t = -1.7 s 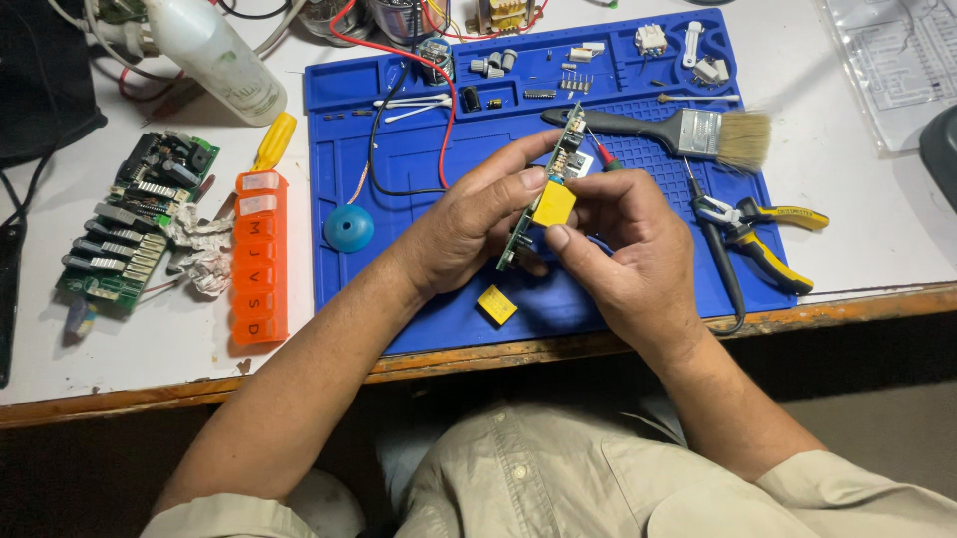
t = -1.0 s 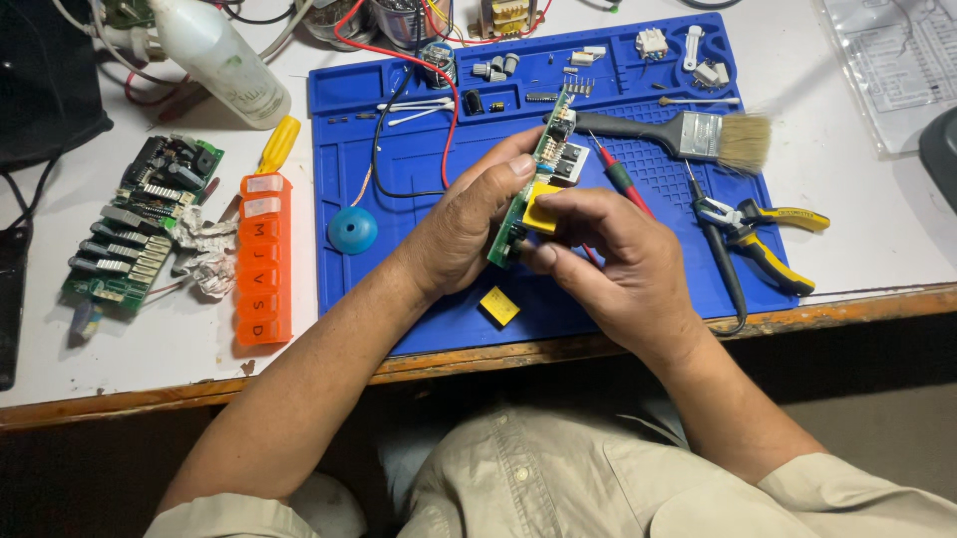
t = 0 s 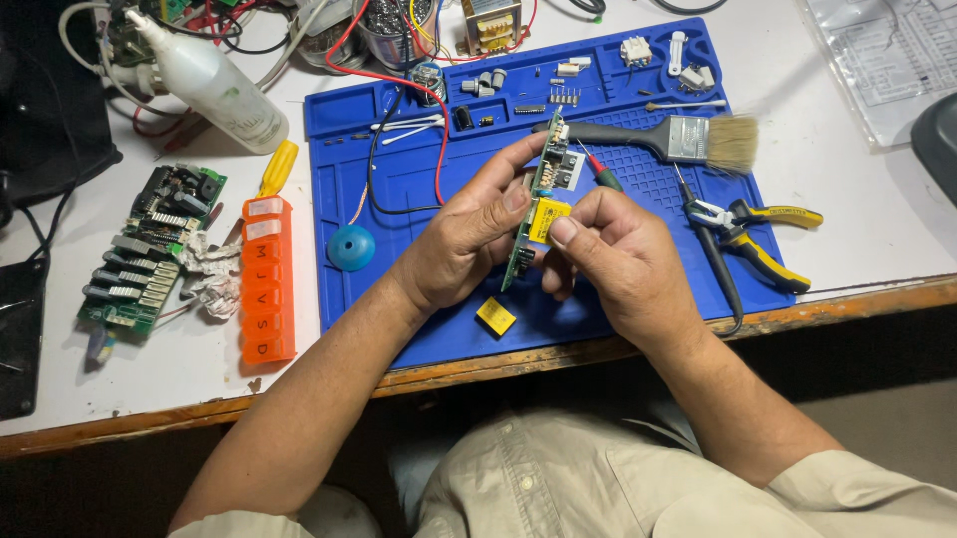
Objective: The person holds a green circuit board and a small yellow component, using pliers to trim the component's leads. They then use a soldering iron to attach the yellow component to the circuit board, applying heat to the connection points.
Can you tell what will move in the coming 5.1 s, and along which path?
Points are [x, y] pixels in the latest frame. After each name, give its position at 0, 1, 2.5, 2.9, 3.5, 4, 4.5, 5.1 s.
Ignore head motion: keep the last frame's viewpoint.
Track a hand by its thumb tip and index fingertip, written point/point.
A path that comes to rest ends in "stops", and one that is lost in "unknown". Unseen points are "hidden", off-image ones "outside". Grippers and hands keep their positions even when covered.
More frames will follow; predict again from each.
left hand: [531, 201]/[554, 148] [534, 199]/[561, 155] [538, 210]/[552, 149] [538, 209]/[545, 146] [542, 212]/[548, 144] [538, 207]/[552, 148] [541, 211]/[549, 147] [545, 226]/[547, 149]
right hand: [557, 231]/[559, 246] [563, 225]/[562, 243] [564, 228]/[560, 221] [569, 226]/[561, 221] [564, 229]/[559, 225] [557, 228]/[556, 226] [558, 232]/[554, 232] [554, 242]/[553, 246]

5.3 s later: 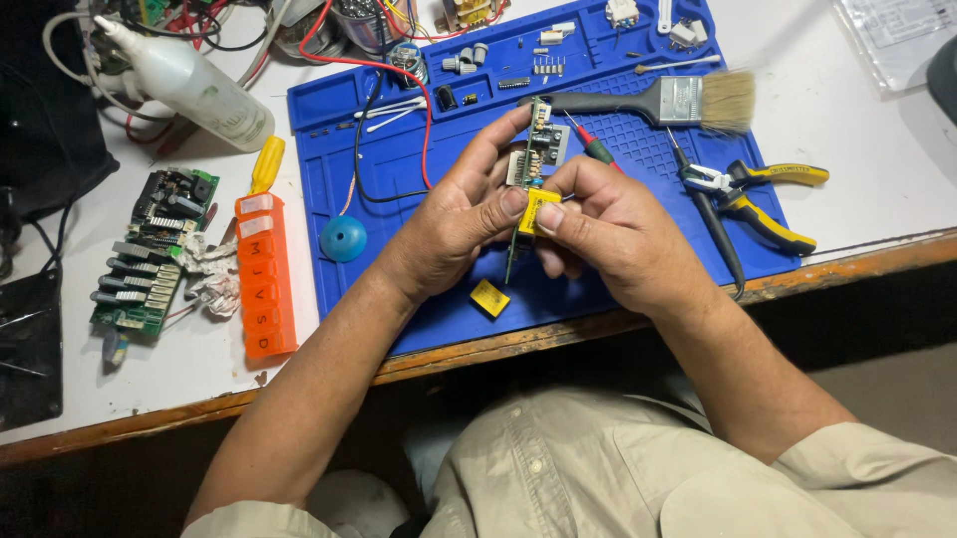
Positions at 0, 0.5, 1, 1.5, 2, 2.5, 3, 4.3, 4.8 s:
green circuit board with digit display: [526, 185] [528, 186] [526, 178] [520, 176] [491, 181] [495, 190] [494, 185] [505, 189] [498, 192]
yellow box capacitor: [538, 212] [544, 218] [544, 215] [538, 214] [546, 233] [543, 234] [560, 202] [509, 146] [499, 144]
left hand: [528, 202]/[532, 121] [532, 221]/[535, 116] [535, 219]/[521, 111] [533, 212]/[517, 108] [478, 160]/[534, 177] [482, 163]/[532, 188] [490, 145]/[493, 115] [520, 160]/[526, 150] [511, 156]/[513, 149]
right hand: [542, 219]/[540, 223] [552, 219]/[546, 228] [551, 220]/[546, 228] [549, 218]/[547, 230] [559, 240]/[549, 238] [557, 239]/[546, 240] [575, 217]/[563, 211] unknown

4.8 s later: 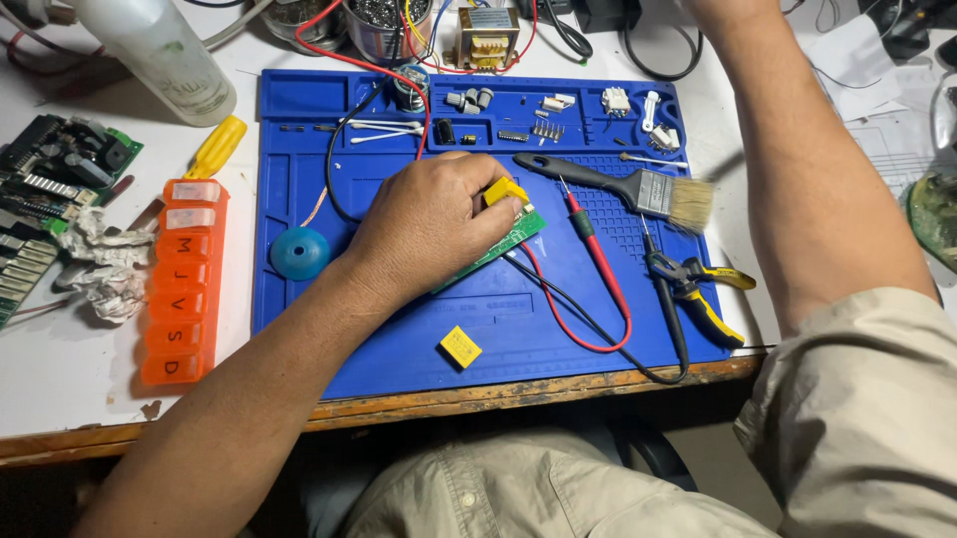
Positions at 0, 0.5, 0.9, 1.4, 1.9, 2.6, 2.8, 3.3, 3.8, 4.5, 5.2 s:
green circuit board with digit display: [493, 239] [485, 236] [478, 235] stops
blue and yellow soldering iron: hidden [799, 113] [697, 172] [685, 182] [680, 185] [687, 184] [682, 188] [686, 185] [681, 189] [688, 183] [677, 171]
left hand: [517, 208]/[516, 201] [504, 208]/[496, 202] [494, 204]/[485, 209] [497, 202]/[479, 215] [495, 202]/[488, 213] [493, 203]/[488, 213] [493, 203]/[490, 212] [492, 203]/[490, 212] [491, 204]/[492, 212] [499, 204]/[504, 206] [499, 204]/[502, 208]

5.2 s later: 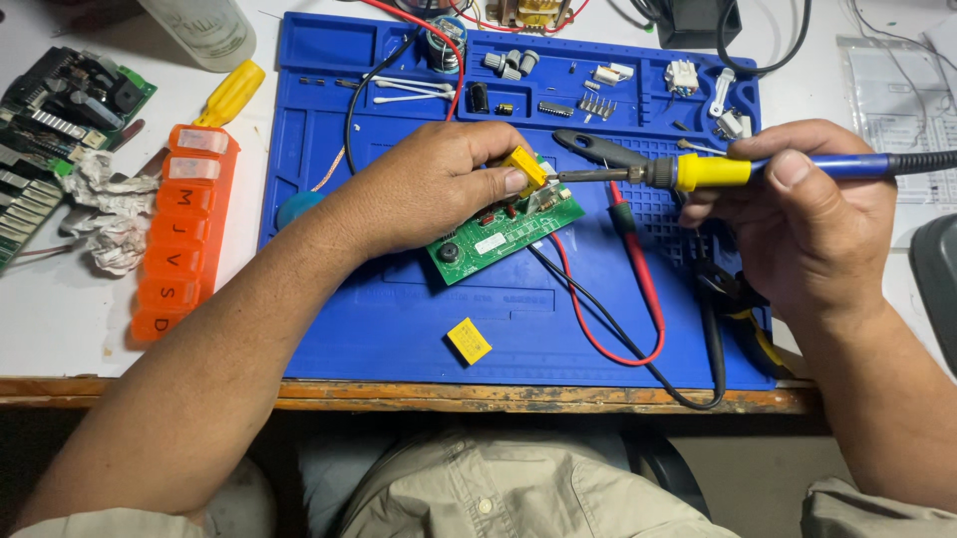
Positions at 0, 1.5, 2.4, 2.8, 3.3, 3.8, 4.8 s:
green circuit board with digit display: [493, 218] [497, 216] [514, 234] [515, 239] [514, 239] [517, 234] [496, 214]
yellow box capacitor: [525, 167] [529, 164] [522, 177] [523, 182] [522, 181] [522, 176] [517, 135]
blue and yellow soldering iron: [740, 172] [747, 152] [744, 162] [735, 177] [742, 177] [790, 145] outside
left hand: [523, 190]/[526, 195] [531, 185]/[524, 191] [526, 192]/[491, 184] [528, 198]/[492, 187] [528, 199]/[493, 188] [522, 191]/[487, 185] [551, 161]/[497, 170]
right hand: [777, 169]/[744, 161] [781, 144]/[741, 140] [781, 158]/[749, 150] [765, 179]/[736, 168] [774, 177]/[742, 169] [828, 149]/[790, 137] outside

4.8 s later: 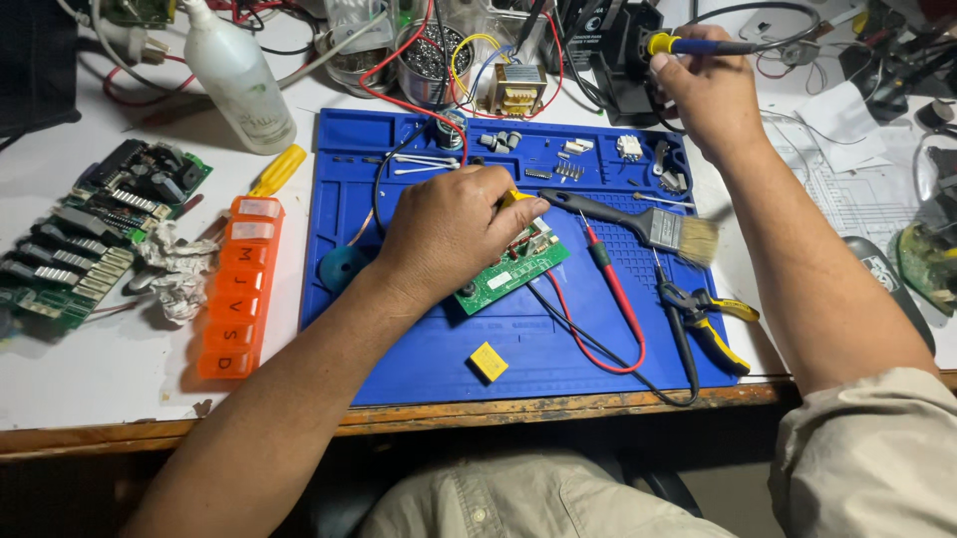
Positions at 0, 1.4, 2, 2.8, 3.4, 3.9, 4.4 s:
green circuit board with digit display: [504, 257] [519, 251] [529, 202] [531, 209] [537, 211] [525, 212] [537, 211]
yellow box capacitor: [517, 196] [585, 219] [597, 229] [580, 236] [591, 211] [578, 233] [566, 238]
left hand: [545, 214]/[502, 223] [525, 308]/[505, 225] [521, 172]/[558, 210] [552, 205]/[529, 176] [533, 181]/[536, 172] [522, 185]/[526, 174] [533, 184]/[549, 150]
right hand: [658, 68]/[675, 48] [587, 237]/[584, 222] [604, 247]/[603, 242] [593, 247]/[580, 252] [597, 219]/[593, 223] [586, 247]/[575, 241] [578, 253]/[565, 247]

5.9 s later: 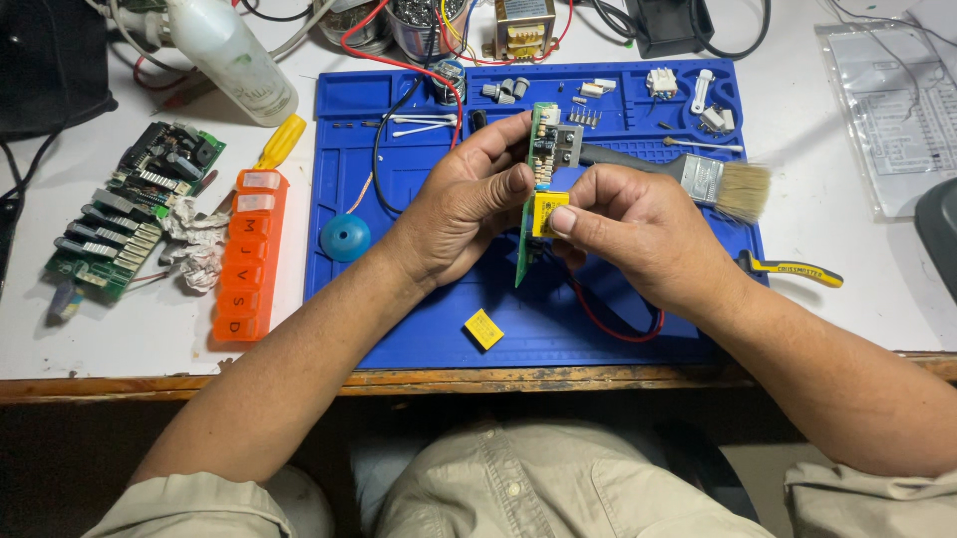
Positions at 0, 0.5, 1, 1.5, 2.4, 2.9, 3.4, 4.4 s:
green circuit board with digit display: [534, 187] [535, 188] [536, 188] [538, 193] [543, 139] [541, 145] [530, 154] [527, 155]
left hand: [531, 184]/[560, 124] [538, 183]/[552, 124] [538, 178]/[553, 124] [547, 193]/[549, 128] [550, 210]/[554, 108] [572, 236]/[548, 110] [529, 199]/[520, 77] [548, 203]/[536, 168]
right hand: [556, 226]/[570, 236] [557, 224]/[571, 233] [554, 227]/[567, 237] [551, 229]/[561, 242] [564, 204]/[561, 217] [566, 200]/[565, 221] [568, 195]/[535, 203] [559, 188]/[533, 165]

